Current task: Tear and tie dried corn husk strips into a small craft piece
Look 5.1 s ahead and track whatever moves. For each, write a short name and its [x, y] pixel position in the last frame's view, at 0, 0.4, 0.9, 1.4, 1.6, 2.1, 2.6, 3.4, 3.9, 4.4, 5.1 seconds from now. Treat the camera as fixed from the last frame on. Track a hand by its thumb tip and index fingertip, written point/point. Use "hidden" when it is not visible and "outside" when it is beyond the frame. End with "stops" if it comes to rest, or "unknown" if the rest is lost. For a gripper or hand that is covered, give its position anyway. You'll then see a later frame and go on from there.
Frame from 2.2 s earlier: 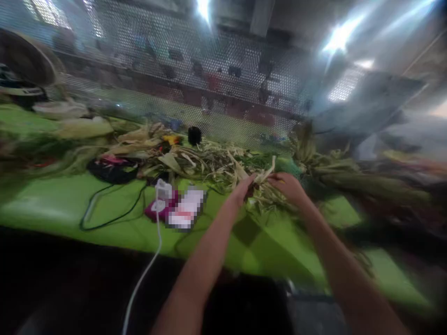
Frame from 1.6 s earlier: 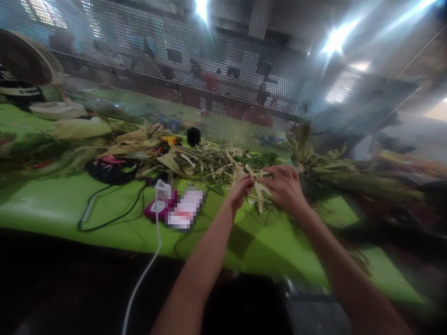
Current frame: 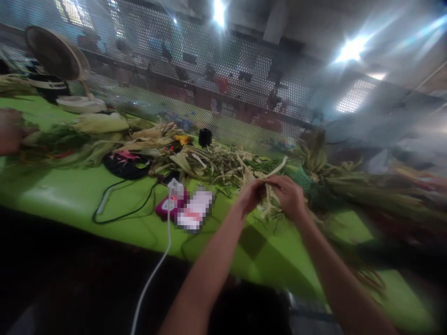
left hand: [266, 182]/[262, 184] [267, 178]/[266, 181] [268, 180]/[270, 182] [267, 179]/[268, 181] [266, 178]/[268, 180] [266, 178]/[269, 179] [268, 181]/[272, 181] [274, 186]/[275, 189] [272, 183]/[270, 191] stops
right hand: [273, 184]/[265, 181] [271, 187]/[264, 182] [271, 188]/[266, 186] [259, 167]/[252, 169] [265, 163]/[258, 163] [275, 194]/[269, 186] [276, 188]/[268, 185] [276, 180]/[275, 182] stops

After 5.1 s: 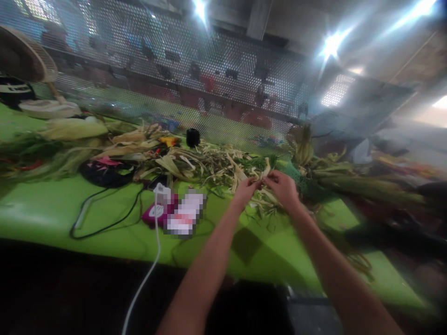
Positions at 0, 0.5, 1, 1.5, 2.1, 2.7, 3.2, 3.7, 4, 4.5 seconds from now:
right hand: [264, 179]/[265, 182] [263, 181]/[262, 181] [263, 186]/[263, 184] [263, 189]/[263, 189] [275, 189]/[267, 190] [261, 179]/[263, 180] [268, 179]/[268, 177] [266, 181]/[265, 182] [271, 175]/[266, 177] [265, 180]/[268, 184]

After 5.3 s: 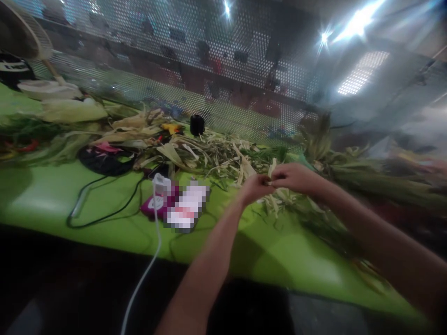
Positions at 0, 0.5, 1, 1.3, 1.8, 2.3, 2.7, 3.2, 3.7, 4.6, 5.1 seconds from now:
knotted corn husk craft piece: [270, 181] [273, 182] [273, 186] [272, 187] [273, 188] [276, 190] [275, 190] [274, 188] [273, 189] [269, 184] [277, 186]
left hand: [275, 188]/[274, 188] [274, 191]/[271, 190] [277, 192]/[271, 191] [277, 193]/[270, 192] [277, 195]/[271, 194] [282, 199]/[273, 200] [279, 197]/[279, 196] [282, 194]/[277, 194] [275, 179]/[273, 182] [265, 172]/[264, 176] [274, 177]/[272, 179]
right hand: [274, 182]/[277, 185] [274, 184]/[274, 181] [287, 192]/[280, 182] [281, 194]/[274, 185] [285, 193]/[277, 183] [284, 193]/[279, 192] [284, 193]/[277, 190] [284, 193]/[277, 187] [281, 194]/[279, 186] [273, 198]/[273, 201] [284, 185]/[275, 186]

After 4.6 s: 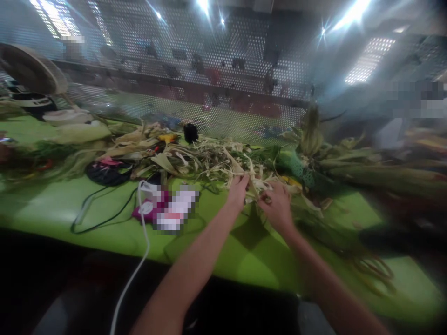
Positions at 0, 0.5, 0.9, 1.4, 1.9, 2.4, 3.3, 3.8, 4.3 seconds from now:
knotted corn husk craft piece: [256, 184] [262, 186] [264, 189] [265, 188] [264, 187] [268, 186] [270, 191] [264, 188] [265, 188]
left hand: [250, 173]/[251, 177] [259, 177]/[259, 179] [262, 179]/[261, 187] [260, 180]/[262, 186] [264, 184]/[264, 186] [267, 182]/[266, 183] [272, 188]/[268, 193] [267, 185]/[259, 191] [263, 185]/[260, 190]
right hand: [261, 199]/[261, 202] [267, 185]/[262, 186] [273, 183]/[268, 183] [274, 183]/[270, 185] [265, 186]/[265, 186] [267, 186]/[266, 187] [271, 185]/[274, 188] [265, 191]/[268, 194] [272, 189]/[271, 186]

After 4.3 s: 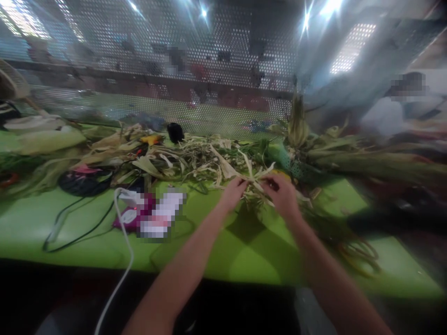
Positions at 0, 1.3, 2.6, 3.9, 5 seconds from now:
right hand: [261, 184]/[260, 181] [258, 183]/[258, 184] [257, 180]/[260, 184] [254, 185]/[256, 191] [250, 190]/[254, 191]

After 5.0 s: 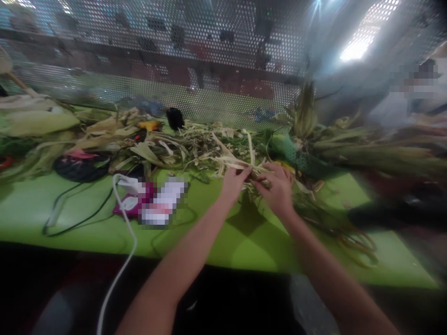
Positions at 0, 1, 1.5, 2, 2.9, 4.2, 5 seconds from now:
right hand: [253, 181]/[256, 182] [259, 180]/[260, 184] [259, 181]/[258, 183] [260, 181]/[260, 183] [254, 182]/[255, 179] [260, 183]/[254, 178] [253, 181]/[251, 173]

